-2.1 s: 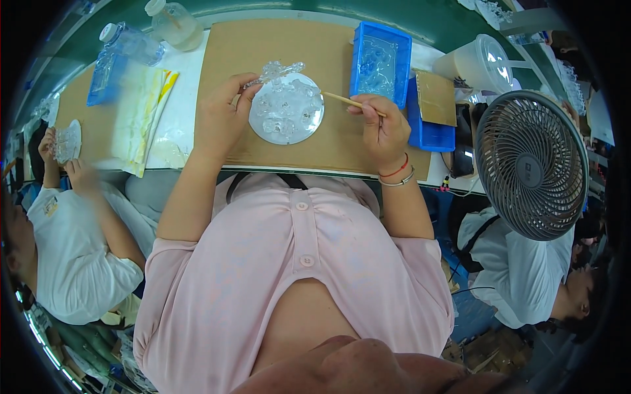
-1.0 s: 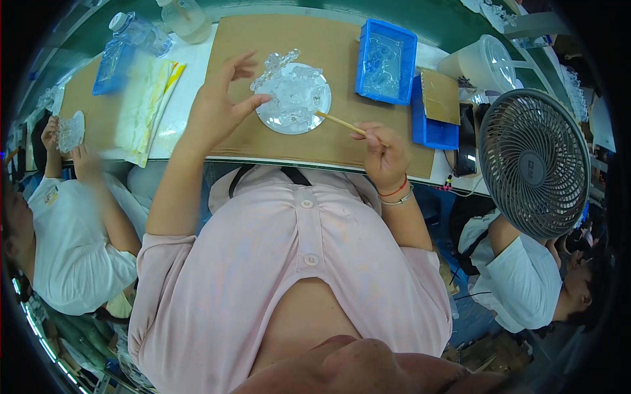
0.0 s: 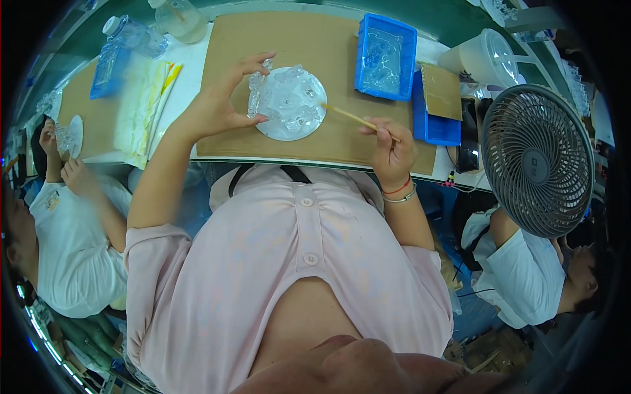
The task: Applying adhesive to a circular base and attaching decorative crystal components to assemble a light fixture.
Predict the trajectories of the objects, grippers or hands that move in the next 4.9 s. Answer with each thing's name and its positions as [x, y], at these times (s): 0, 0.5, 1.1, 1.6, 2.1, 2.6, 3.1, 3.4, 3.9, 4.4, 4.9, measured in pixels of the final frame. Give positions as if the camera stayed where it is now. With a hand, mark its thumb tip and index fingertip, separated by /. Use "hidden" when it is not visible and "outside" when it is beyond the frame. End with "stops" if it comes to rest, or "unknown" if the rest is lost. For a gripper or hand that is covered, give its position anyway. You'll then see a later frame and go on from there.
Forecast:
wooden glue stick: [355, 118] [345, 126] [346, 126] [326, 140] [418, 93] [367, 111] [346, 100] [343, 104] [327, 119] [405, 101] [399, 68]
crystal cross ornament on round white base: [289, 101] [287, 102] [287, 97] [293, 96] [285, 84] [282, 81] [284, 82] [284, 84] [290, 89] [295, 88] [301, 90]
left hand: [262, 121]/[270, 75] [270, 119]/[262, 78] [281, 114]/[260, 77] [282, 121]/[255, 64] [280, 110]/[269, 69] [271, 91]/[261, 61] [264, 94]/[259, 65] [264, 95]/[262, 72] [269, 103]/[270, 88] [291, 108]/[283, 95] [276, 98]/[279, 78]
right hand: [379, 129]/[379, 125] [373, 139]/[371, 136] [371, 140]/[372, 138] [339, 166]/[346, 162] [450, 111]/[450, 106] [397, 127]/[397, 125] [369, 106]/[371, 105] [366, 110]/[369, 109] [350, 129]/[352, 125] [448, 123]/[446, 118] [418, 71]/[418, 72]

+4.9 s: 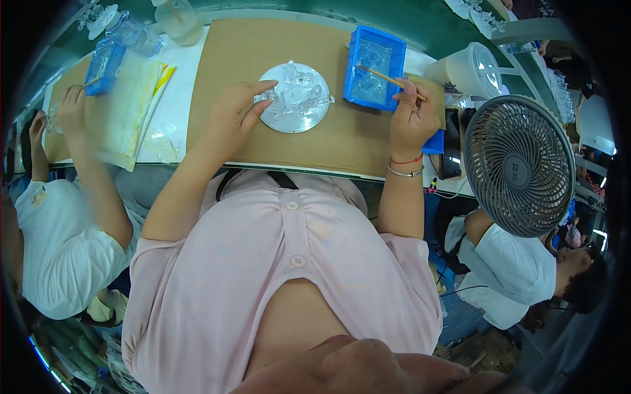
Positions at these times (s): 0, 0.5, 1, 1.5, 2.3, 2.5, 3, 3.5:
wooden glue stick: [387, 79] [378, 118] [355, 111] [346, 126] [348, 127] [354, 126] [348, 138] [332, 137]
crystal cross ornament on round white base: [294, 97] [291, 99] [292, 101] [292, 102] [298, 106] [300, 106] stops
left hand: [269, 104]/[273, 85] [268, 107]/[269, 91] [271, 111]/[270, 97] [275, 110]/[273, 98] [283, 116]/[280, 106] [286, 116]/[281, 107] [289, 118]/[284, 107] [299, 121]/[294, 111]
right hand: [405, 82]/[406, 82] [416, 133]/[416, 128] [373, 115]/[375, 114] [371, 129]/[372, 128] [372, 138]/[374, 136] [377, 136]/[379, 134] [373, 146]/[375, 144] [348, 154]/[352, 154]

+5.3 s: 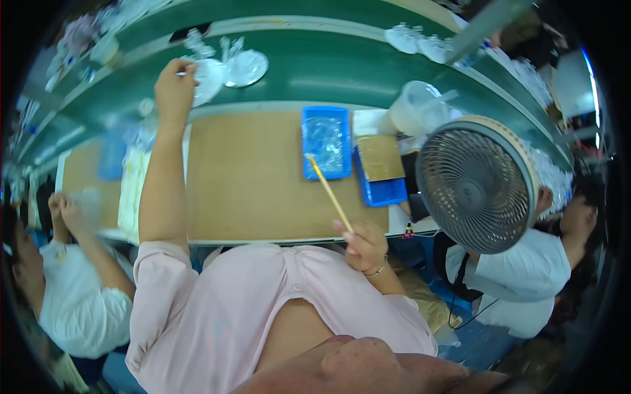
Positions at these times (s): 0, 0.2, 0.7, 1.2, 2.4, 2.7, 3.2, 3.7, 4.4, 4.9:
wooden glue stick: [330, 193] [344, 187] [337, 180] [330, 187] [328, 172] [331, 175] [335, 174] [336, 176] [338, 174] [343, 174]
crystal cross ornament on round white base: [204, 79] [193, 55] [440, 84] stops
left hand: [196, 67]/[195, 68] [183, 56]/[179, 57] [306, 63]/[326, 37] [366, 66]/[395, 49] [377, 64]/[405, 50] [371, 63]/[398, 50] [376, 64]/[366, 55] [380, 54]/[375, 47] [385, 43]/[384, 27] [395, 52]/[389, 26]
right hand: [342, 246]/[346, 233] [347, 238]/[349, 230] [331, 225]/[330, 214] [320, 228]/[323, 217] [316, 226]/[322, 204] [317, 227]/[324, 204] [318, 226]/[327, 204] [320, 227]/[327, 204] [322, 225]/[330, 204] [325, 224]/[332, 201]

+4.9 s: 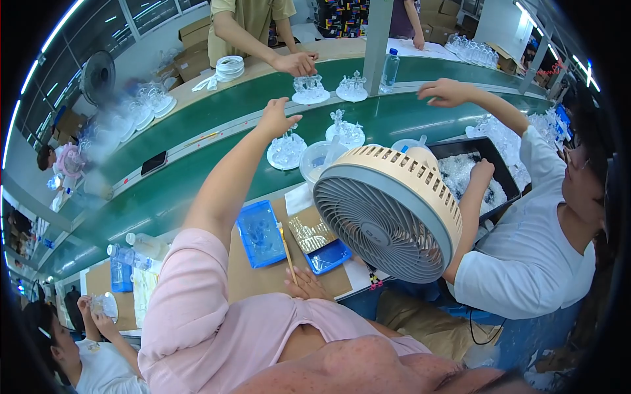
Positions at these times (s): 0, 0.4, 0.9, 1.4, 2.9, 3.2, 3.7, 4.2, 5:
wooden glue stick: [288, 253] [288, 253] [291, 257] [292, 252] [276, 261] [272, 254] [275, 262] [278, 269] [278, 269]
crystal cross ornament on round white base: [311, 92] [289, 100] [269, 119] [204, 243] hidden [200, 248] stops
crystal cross ornament on round white base: [352, 89] [352, 89] [352, 89] [352, 89] [195, 277] [213, 281] [260, 309] [341, 341] [374, 307]
left hand: [301, 120]/[288, 99] [284, 99]/[266, 94] [256, 103]/[250, 105] [187, 240]/[184, 236] [200, 328]/[202, 328] [209, 331]/[210, 332] [235, 348]/[236, 348] [310, 365]/[334, 375] [355, 315]/[358, 318]
right hand: [288, 298]/[284, 279] [287, 298]/[283, 278] [289, 302]/[287, 282] [294, 297]/[290, 281] [304, 273]/[299, 263] [282, 247]/[283, 244] [318, 320]/[323, 285] [355, 327]/[341, 320] [406, 316]/[397, 312]

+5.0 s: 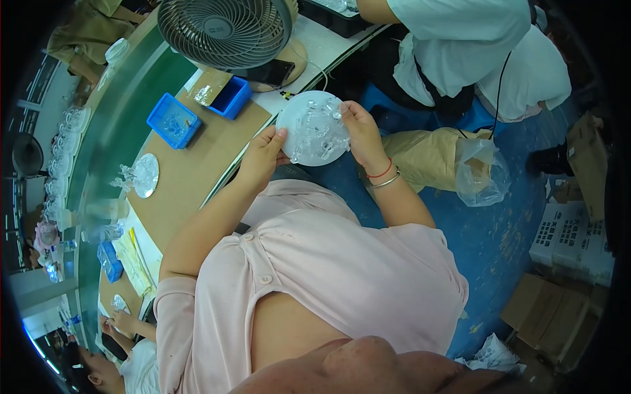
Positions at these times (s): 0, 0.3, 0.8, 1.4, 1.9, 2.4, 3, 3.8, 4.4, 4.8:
crystal cross ornament on round white base: [314, 128] [326, 126] [324, 149] [317, 151] [311, 134] [311, 130] [311, 124] [318, 123] [201, 155] [322, 145]
left hand: [282, 129]/[293, 135] [296, 129]/[304, 136] [302, 143]/[309, 152] [307, 158]/[307, 151] [296, 136]/[299, 132] [291, 132]/[295, 128] [289, 126]/[296, 120] [298, 123]/[301, 119] [181, 189]/[180, 174] [292, 177]/[308, 164]
right hand: [340, 106]/[331, 110] [361, 120]/[350, 107] [348, 138]/[341, 136] [339, 150]/[332, 137] [340, 130]/[334, 123] [358, 135]/[341, 121] [370, 120]/[351, 105] [347, 126]/[327, 111] [323, 133]/[317, 122] [357, 102]/[322, 101]

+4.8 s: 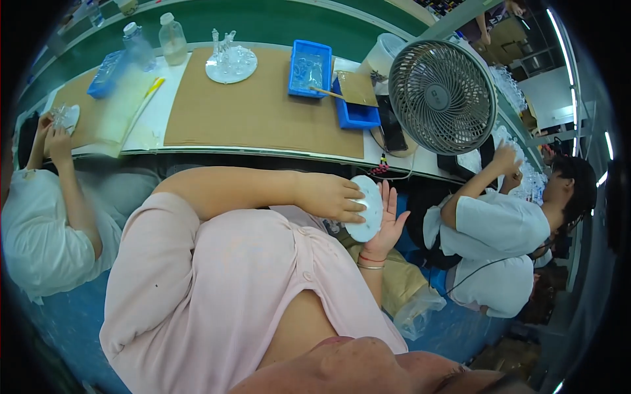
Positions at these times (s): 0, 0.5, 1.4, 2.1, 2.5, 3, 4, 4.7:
wooden glue stick: [328, 94] [328, 94] [327, 87] [322, 58] [340, 79] [277, 94] [272, 100] [301, 87]
crystal cross ornament on round white base: [363, 209] [380, 212] [236, 109] [247, 102] [252, 103] stops
left hand: [342, 213]/[362, 219] [347, 215]/[371, 216] [215, 99]/[218, 87] [232, 96]/[232, 86] [240, 95]/[237, 88] [244, 93]/[242, 81] [244, 100]/[246, 90] [241, 99]/[242, 89]
right hand: [410, 212]/[393, 186] [408, 209]/[392, 183] [340, 101]/[347, 91] [342, 65]/[345, 67] [384, 93]/[387, 97] [294, 109]/[298, 110] [293, 112]/[298, 112] [324, 95]/[326, 98]

